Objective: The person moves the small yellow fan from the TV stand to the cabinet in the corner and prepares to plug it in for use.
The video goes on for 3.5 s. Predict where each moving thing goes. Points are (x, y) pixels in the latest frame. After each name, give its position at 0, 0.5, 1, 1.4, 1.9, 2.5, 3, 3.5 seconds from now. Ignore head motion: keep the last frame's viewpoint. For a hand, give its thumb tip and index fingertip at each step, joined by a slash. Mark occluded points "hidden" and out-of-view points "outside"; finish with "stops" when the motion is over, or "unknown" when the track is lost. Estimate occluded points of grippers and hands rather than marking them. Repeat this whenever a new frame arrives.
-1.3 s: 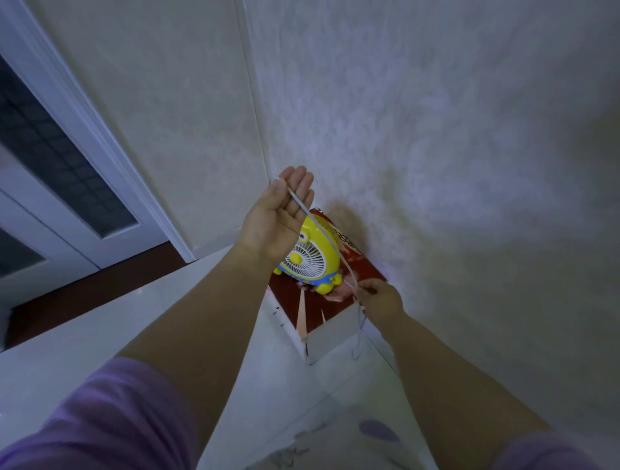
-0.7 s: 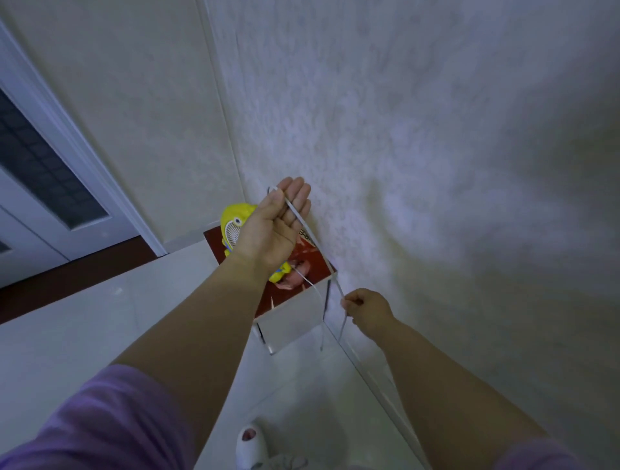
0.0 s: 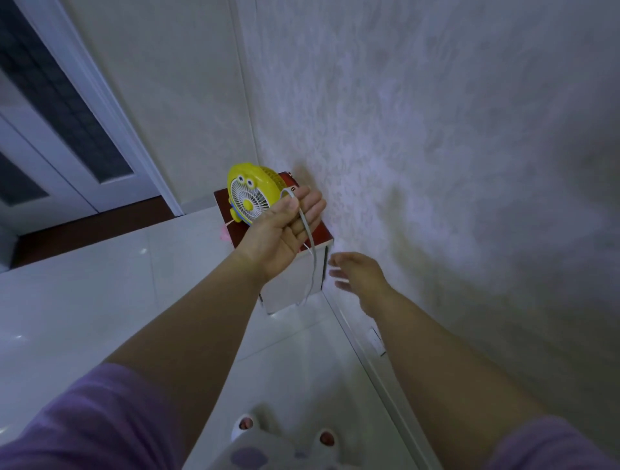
white fan power cord with plug: (304, 221) (274, 255) (280, 253) (311, 277) (359, 346) (365, 363) (357, 365) (348, 367)
left hand: (296, 199)/(311, 188) (277, 236)/(297, 232) (267, 288)/(279, 292) (283, 324)/(297, 321) (332, 340)/(351, 337) (339, 343)/(356, 347) (339, 352)/(351, 356) (334, 358)/(343, 359)
right hand: (336, 259)/(330, 260) (293, 203)/(270, 227) (291, 236)/(278, 239) (310, 266)/(305, 255) (363, 329)/(356, 324) (369, 354)/(363, 347) (360, 359)/(356, 355) (350, 361)/(346, 358)

